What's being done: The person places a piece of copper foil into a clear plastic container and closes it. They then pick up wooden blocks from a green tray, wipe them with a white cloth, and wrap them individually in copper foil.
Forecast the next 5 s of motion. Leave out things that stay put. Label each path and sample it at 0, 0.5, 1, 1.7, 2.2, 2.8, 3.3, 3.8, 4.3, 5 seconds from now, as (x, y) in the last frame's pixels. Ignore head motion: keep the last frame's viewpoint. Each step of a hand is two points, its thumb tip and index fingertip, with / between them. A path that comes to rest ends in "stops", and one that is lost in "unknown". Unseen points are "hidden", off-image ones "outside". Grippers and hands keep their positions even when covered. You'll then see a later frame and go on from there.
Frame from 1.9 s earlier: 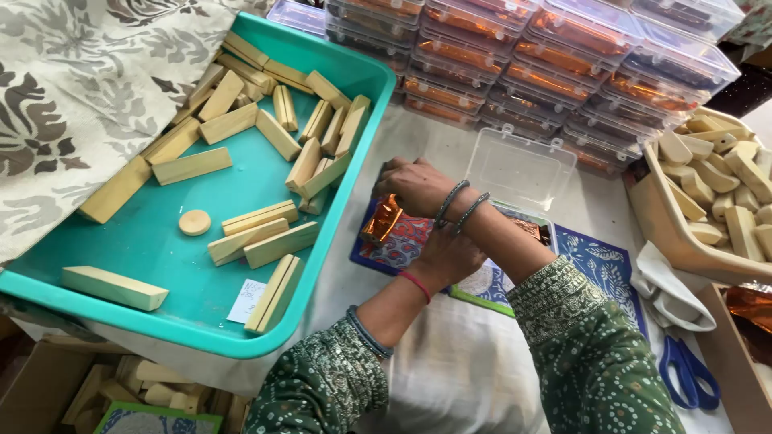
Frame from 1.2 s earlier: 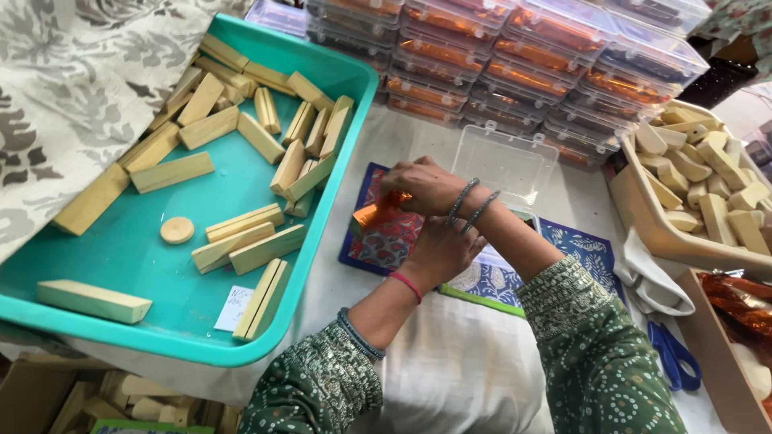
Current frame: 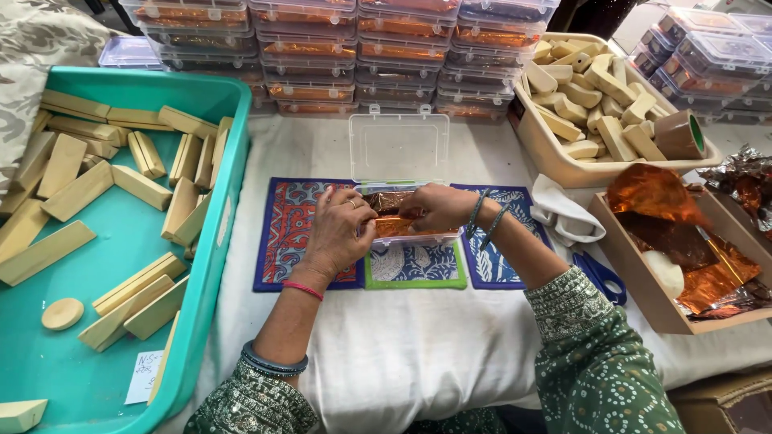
orange copper foil piece: (396, 225) (410, 224) (413, 219) (406, 218) (403, 218) (411, 219) stops
left hand: (371, 223)/(374, 219) (369, 220)/(369, 219) (392, 229)/(384, 226) (372, 223)/(370, 219) (372, 222)/(361, 229) (371, 211)/(362, 208) (387, 221)/(375, 201) (389, 221)/(372, 199) (375, 209)/(369, 204) (366, 199)/(364, 186)
right hand: (412, 231)/(400, 217) (445, 211)/(440, 205) (442, 224)/(441, 218) (435, 223)/(435, 217) (433, 222)/(434, 219) (445, 207)/(448, 211) (438, 212)/(438, 206) (442, 202)/(442, 190) (456, 189)/(455, 181) (445, 181)/(455, 149)

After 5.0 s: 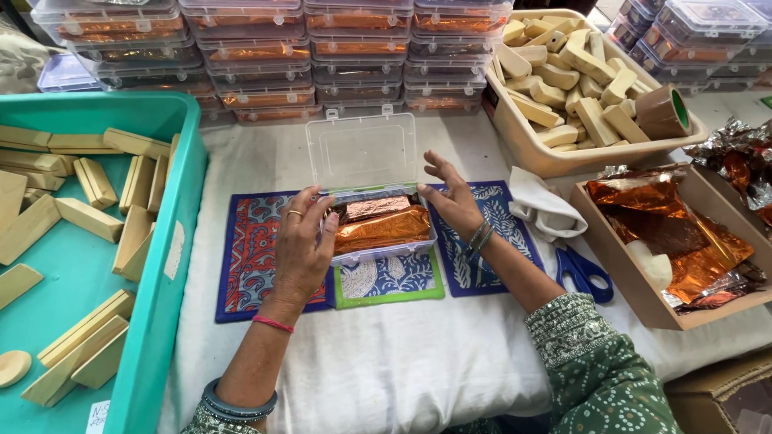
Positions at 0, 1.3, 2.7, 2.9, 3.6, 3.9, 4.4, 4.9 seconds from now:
left hand: (333, 216)/(330, 201) (364, 240)/(363, 230) (366, 243)/(369, 222) (369, 247)/(363, 235) (361, 233)/(353, 234) (361, 226)/(354, 237) (370, 255)/(362, 225) (362, 252)/(360, 229)
right hand: (419, 186)/(427, 151) (408, 242)/(400, 230) (396, 256)/(396, 236) (398, 253)/(397, 236) (400, 245)/(392, 227) (403, 256)/(391, 222) (405, 248)/(399, 227) (402, 234)/(397, 228)

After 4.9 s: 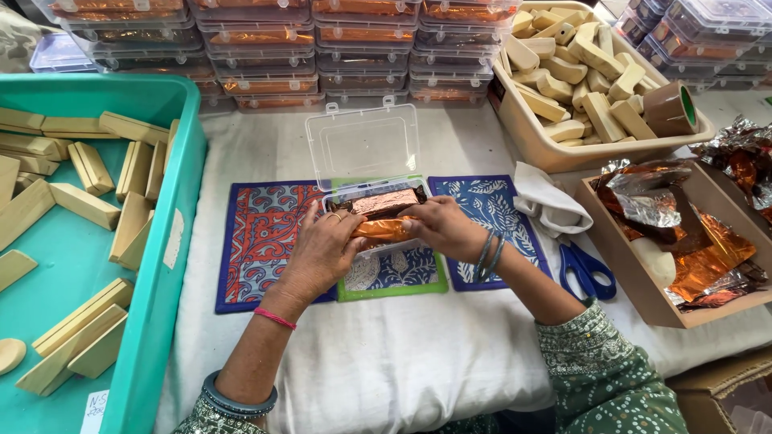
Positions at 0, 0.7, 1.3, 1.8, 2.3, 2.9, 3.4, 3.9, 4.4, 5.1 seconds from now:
left hand: (364, 243)/(362, 220) (369, 241)/(367, 233) (373, 235)/(366, 217) (367, 238)/(360, 228) (365, 243)/(359, 228) (358, 244)/(354, 237) (324, 205)/(320, 188) (371, 238)/(357, 217) (385, 256)/(360, 228) (338, 220)/(336, 214)
right hand: (404, 226)/(399, 220) (409, 235)/(404, 217) (413, 226)/(411, 213) (406, 226)/(405, 215) (408, 235)/(405, 217) (412, 239)/(412, 227) (433, 191)/(431, 181) (423, 219)/(420, 212) (417, 221)/(418, 223) (430, 230)/(428, 230)

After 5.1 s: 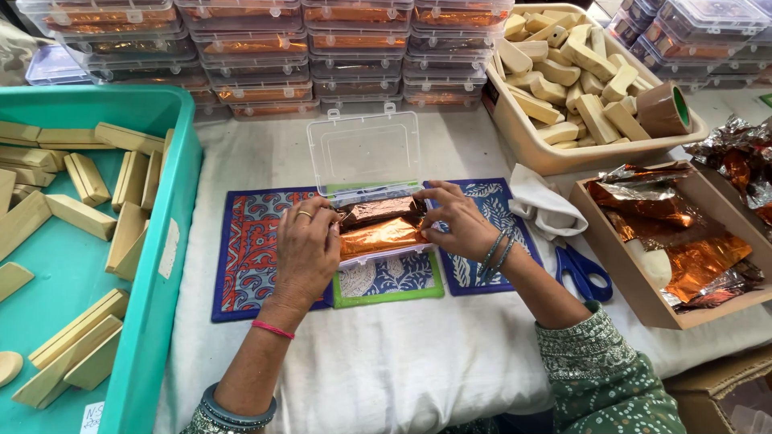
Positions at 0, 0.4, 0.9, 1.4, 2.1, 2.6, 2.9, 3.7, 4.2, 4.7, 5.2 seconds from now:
left hand: (335, 227)/(333, 221) (340, 237)/(325, 204) (343, 233)/(340, 220) (359, 237)/(335, 230) (323, 205)/(325, 194) (280, 193)/(288, 167) (348, 229)/(338, 201) (368, 256)/(344, 200) (372, 272)/(351, 197) (371, 271)/(356, 208) (368, 267)/(320, 200)
right hand: (428, 235)/(426, 235) (427, 231)/(427, 227) (415, 215)/(412, 201) (416, 216)/(415, 203) (427, 173)/(432, 152) (455, 167)/(432, 180) (430, 227)/(427, 208) (428, 230)/(426, 192) (425, 231)/(424, 194) (421, 239)/(425, 199) (428, 226)/(429, 214)

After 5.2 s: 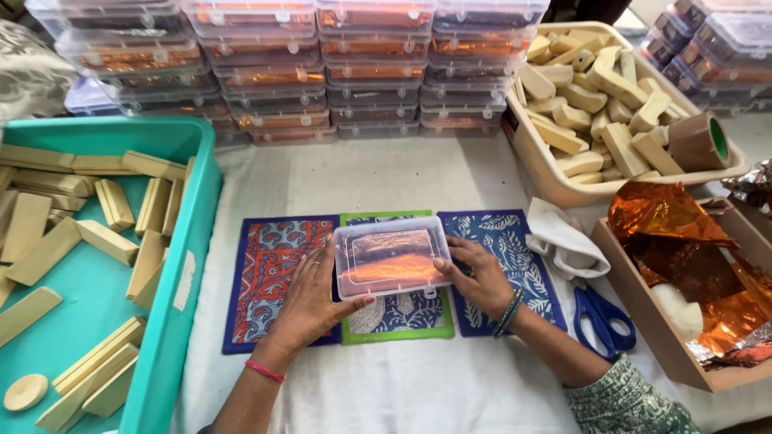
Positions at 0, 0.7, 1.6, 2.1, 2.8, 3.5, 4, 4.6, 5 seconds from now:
orange copper foil piece: (393, 270) (388, 258) outside outside outside outside outside hidden hidden
clear plastic container with hinged lid: (391, 257) (387, 247) outside outside outside outside outside hidden hidden
white cloth: (564, 242) (564, 242) (564, 242) (564, 242) (564, 242) (564, 242) (554, 234) (542, 224) (527, 205)
left hand: (374, 304)/(328, 233) (344, 260)/(344, 241) (340, 249)/(351, 249) (345, 252)/(354, 256) (350, 259)/(356, 263) (352, 259)/(357, 262) (349, 251)/(353, 252) (338, 262)/(341, 254) (340, 261)/(344, 251)
right hand: (437, 262)/(439, 248) (443, 255)/(437, 235) outside outside outside outside (366, 67)/(363, 30) (535, 285)/(535, 252) (535, 241)/(535, 203)

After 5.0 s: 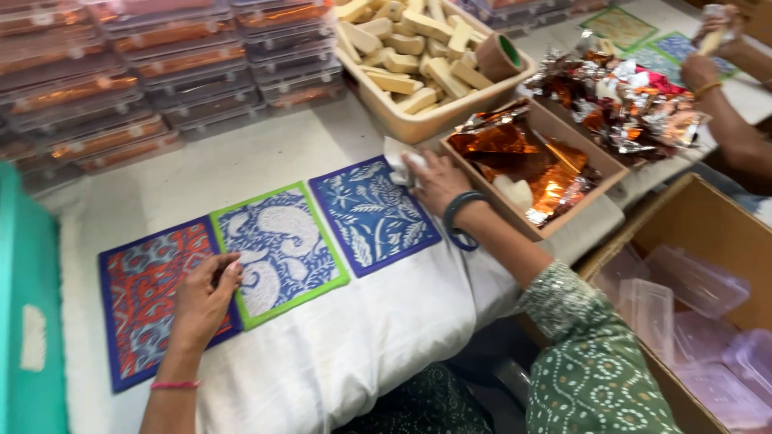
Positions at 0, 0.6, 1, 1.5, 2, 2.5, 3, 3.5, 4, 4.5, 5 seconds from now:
white cloth: (402, 160) (403, 161) (399, 190) (398, 188) (410, 183) (409, 185) (401, 192) (399, 196) (391, 182) (241, 192) (250, 206)
flat wooden block: outside outside outside outside outside outside outside outside outside (263, 229) (275, 250)
left hand: (236, 265)/(239, 256) (241, 273)/(239, 264) (194, 384)/(170, 333) outside outside outside outside outside outside (219, 203)/(269, 204) (221, 231)/(264, 208)
right hand: (413, 189)/(402, 155) (414, 175)/(417, 165) (418, 196)/(402, 174) (409, 203)/(402, 174) (422, 202)/(416, 176) (423, 203)/(413, 178) (415, 205)/(404, 184) (411, 211)/(399, 187) (413, 191)/(395, 181) (284, 220)/(254, 193) (286, 235)/(262, 221)

